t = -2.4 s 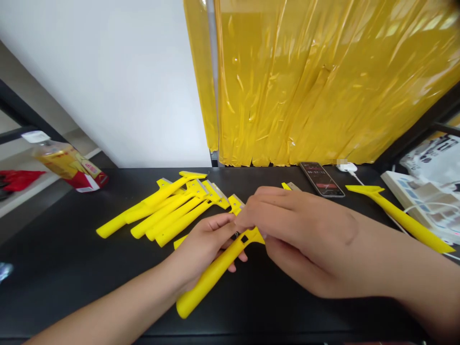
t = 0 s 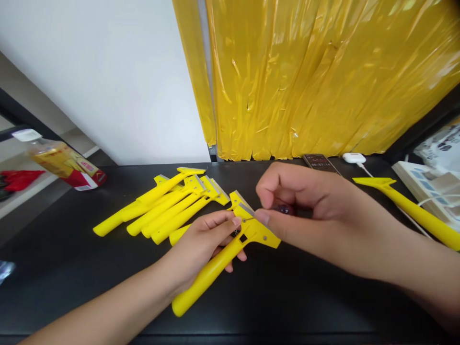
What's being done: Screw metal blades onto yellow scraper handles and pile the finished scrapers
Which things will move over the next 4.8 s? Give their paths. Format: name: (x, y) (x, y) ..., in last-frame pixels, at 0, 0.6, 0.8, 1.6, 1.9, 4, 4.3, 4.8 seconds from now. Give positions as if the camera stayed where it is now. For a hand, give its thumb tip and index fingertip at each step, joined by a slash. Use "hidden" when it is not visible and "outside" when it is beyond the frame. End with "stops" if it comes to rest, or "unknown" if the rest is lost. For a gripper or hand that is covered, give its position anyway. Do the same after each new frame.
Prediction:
yellow scraper with blade: (219, 262) (219, 260) (219, 262) (209, 237) (203, 230) (184, 210) stops
yellow scraper handle: (408, 206) (408, 206) (408, 206) (408, 206) (408, 206) (373, 199) (242, 214) (223, 252)
small red and purple screwdriver: (280, 210) (258, 211) (270, 212) (256, 200) (256, 190) hidden (269, 243) hidden
metal blade: (315, 192) (315, 192) (315, 192) (315, 192) (315, 192) (315, 192) (315, 192) (303, 184)
left hand: (246, 218)/(246, 227) (247, 218)/(248, 226) (247, 220)/(247, 228) (224, 200)/(221, 193) (220, 196)/(215, 187) (251, 224)/(262, 208) (233, 192)/(242, 183) (229, 204)/(242, 229)
right hand: (261, 221)/(269, 220) (256, 223)/(247, 223) (263, 220)/(268, 223) (265, 207)/(275, 219) (253, 188)/(274, 211) (376, 218)/(376, 216) (263, 241)/(264, 232) (304, 183)/(287, 178)

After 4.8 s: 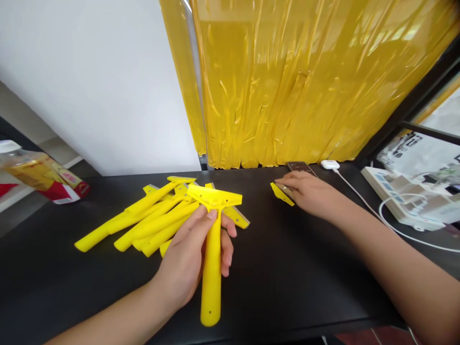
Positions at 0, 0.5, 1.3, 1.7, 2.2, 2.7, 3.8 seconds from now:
yellow scraper handle: (213, 252) (216, 261) (212, 269) (212, 271) (208, 278) (211, 294) (206, 298)
metal blade: (287, 190) (292, 216) (277, 207) (289, 215) (278, 209) (257, 240) (253, 246)
yellow blade clamp plate: (281, 195) (285, 221) (277, 219) (281, 227) stops
left hand: (218, 209)/(231, 232) (232, 216)/(237, 242) (233, 217)/(241, 245) (235, 218)/(239, 248) (241, 226)/(241, 242) (253, 242)/(251, 260) (253, 247)/(246, 264)
right hand: (287, 188)/(273, 184) (291, 203)/(273, 209) (279, 225)/(284, 221) (281, 209)/(289, 209) (279, 210)/(286, 212) (247, 241)/(266, 240) (277, 208)/(287, 210)

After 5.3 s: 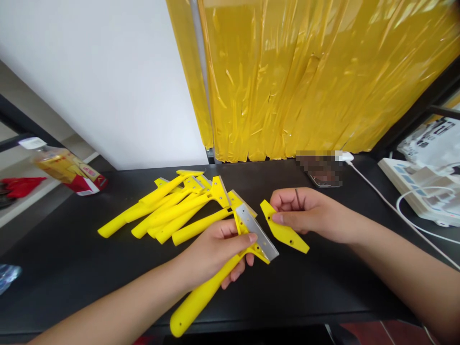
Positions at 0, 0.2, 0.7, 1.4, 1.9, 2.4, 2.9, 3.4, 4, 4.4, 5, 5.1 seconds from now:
yellow scraper handle: (216, 279) (216, 279) (215, 279) (215, 280) (215, 280) (219, 280) (217, 275) (207, 243) (210, 250) (215, 242) (243, 306) (228, 278)
small red and purple screwdriver: (298, 199) (287, 200) (281, 196) (282, 195) (276, 200) (270, 205) (264, 210) (273, 211) (284, 213) (277, 211) (286, 205) (287, 204)
metal blade: (258, 233) (255, 231) (252, 224) (257, 233) (257, 239) (263, 244) (255, 220) (218, 186) (232, 192) (281, 257) (293, 258) (267, 229)
yellow blade clamp plate: (284, 229) (273, 233) (263, 226) (272, 224) (265, 228) (257, 234) (250, 229) (216, 194) (228, 200) (273, 262) (286, 268) (263, 239)
left hand: (258, 233)/(253, 246) (258, 233)/(253, 245) (254, 235)/(255, 244) (257, 233)/(252, 245) (258, 236)/(256, 245) (257, 230)/(254, 242) (252, 229)/(249, 238) (226, 198)/(224, 209) (234, 209)/(234, 221) (253, 251)/(265, 233) (287, 261)/(298, 300) (263, 233)/(273, 269)
right hand: (269, 219)/(280, 221) (266, 217)/(276, 220) (266, 214)/(272, 215) (266, 210)/(271, 210) (257, 222)/(266, 224) (248, 225)/(260, 224) (252, 236)/(261, 233) (260, 205)/(256, 215) (257, 218)/(256, 229) (254, 217)/(274, 231) (259, 229)/(269, 248) (262, 205)/(258, 226)

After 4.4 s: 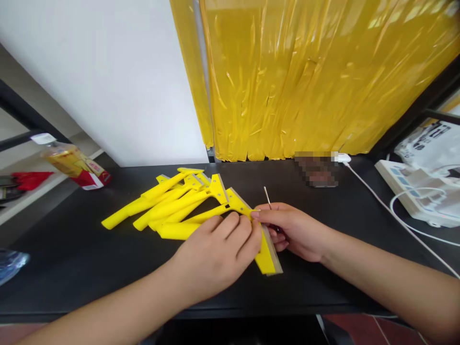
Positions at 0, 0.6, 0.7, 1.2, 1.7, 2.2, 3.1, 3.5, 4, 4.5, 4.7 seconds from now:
yellow scraper handle: (211, 234) (234, 291) (221, 265) (193, 228) (195, 237) (208, 252) (205, 246) (204, 247) (198, 238) (195, 234) (196, 234)
small red and purple screwdriver: (270, 207) (279, 201) (280, 201) (254, 244) (251, 238) (270, 201) (274, 200) (275, 201) (267, 192) (276, 192) (273, 203)
metal blade: (272, 249) (282, 249) (260, 222) (213, 180) (218, 185) (237, 200) (231, 197) (229, 197) (216, 187) (212, 183) (212, 183)
yellow blade clamp plate: (264, 254) (275, 258) (255, 232) (212, 188) (216, 194) (234, 210) (229, 206) (227, 206) (215, 196) (211, 191) (211, 191)
left hand: (246, 243)/(258, 227) (277, 251)/(285, 287) (255, 226)/(264, 258) (215, 187)/(223, 206) (220, 193)/(225, 218) (236, 207)/(238, 233) (230, 204)/(233, 225) (233, 206)/(229, 225) (225, 196)/(220, 216) (219, 191)/(217, 208) (219, 191)/(217, 206)
right hand: (248, 212)/(267, 226) (252, 222)/(261, 241) (256, 201)/(252, 221) (253, 235)/(233, 229) (245, 235)/(247, 238) (248, 216)/(257, 220) (254, 213)/(259, 219) (251, 212)/(259, 218) (260, 191)/(255, 200) (275, 187)/(253, 184) (269, 226)/(248, 194)

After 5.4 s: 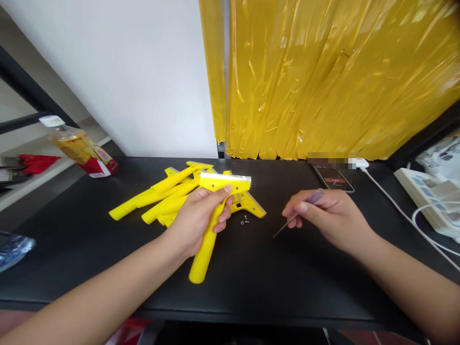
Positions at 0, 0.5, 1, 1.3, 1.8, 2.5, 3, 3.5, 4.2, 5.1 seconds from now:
yellow scraper handle: (211, 229) (210, 229) (211, 229) (211, 229) (211, 229) (212, 229) (212, 230) (212, 230) (216, 246) (217, 256)
small red and purple screwdriver: (298, 214) (274, 213) (275, 214) (278, 215) (283, 215) (285, 216) (286, 217) (286, 218) (303, 211) (303, 229)
metal blade: (226, 177) (226, 177) (226, 177) (226, 177) (227, 178) (228, 178) (229, 178) (228, 178) (242, 193) (250, 203)
yellow blade clamp plate: (225, 185) (225, 184) (226, 184) (226, 184) (226, 185) (226, 186) (227, 185) (227, 185) (239, 201) (246, 211)
small metal screw: (247, 221) (247, 221) (250, 222) (251, 224) (256, 226) (259, 227) (260, 226) (259, 227) (253, 207) (257, 218)
left hand: (234, 186)/(230, 201) (236, 187)/(230, 201) (234, 186)/(231, 201) (235, 186)/(230, 202) (235, 186)/(230, 203) (234, 186)/(230, 202) (235, 187)/(231, 201) (236, 187)/(231, 202) (250, 203)/(242, 216) (257, 215)/(245, 234)
right hand: (288, 207)/(283, 215) (268, 216)/(268, 217) (268, 218)/(268, 220) (271, 217)/(271, 220) (276, 216)/(276, 221) (278, 216)/(280, 222) (277, 219)/(279, 224) (278, 219)/(279, 225) (294, 216)/(292, 213) (291, 236)/(289, 234)

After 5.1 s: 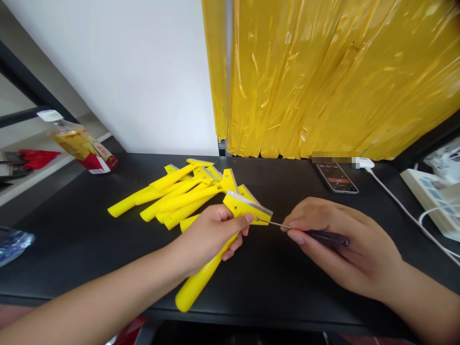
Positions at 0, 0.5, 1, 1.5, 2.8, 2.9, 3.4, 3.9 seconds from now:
yellow scraper handle: (216, 257) (214, 256) (212, 248) stops
small red and purple screwdriver: (305, 232) (294, 227) (296, 210) (288, 214) (286, 213) (284, 218) (285, 211) (289, 210)
metal blade: (250, 203) (249, 202) (240, 194) stops
yellow blade clamp plate: (247, 211) (245, 210) (237, 200) stops
small metal screw: (258, 219) (255, 217) (248, 208) stops
left hand: (258, 215)/(245, 234) (258, 215)/(242, 233) (249, 206)/(236, 220) stops
right hand: (293, 239)/(291, 237) (296, 229)/(291, 232) (306, 219)/(303, 219) (298, 226)/(293, 230) (288, 223)/(287, 220) (288, 226)/(283, 226) (289, 217)/(286, 213) (292, 209)/(299, 208)

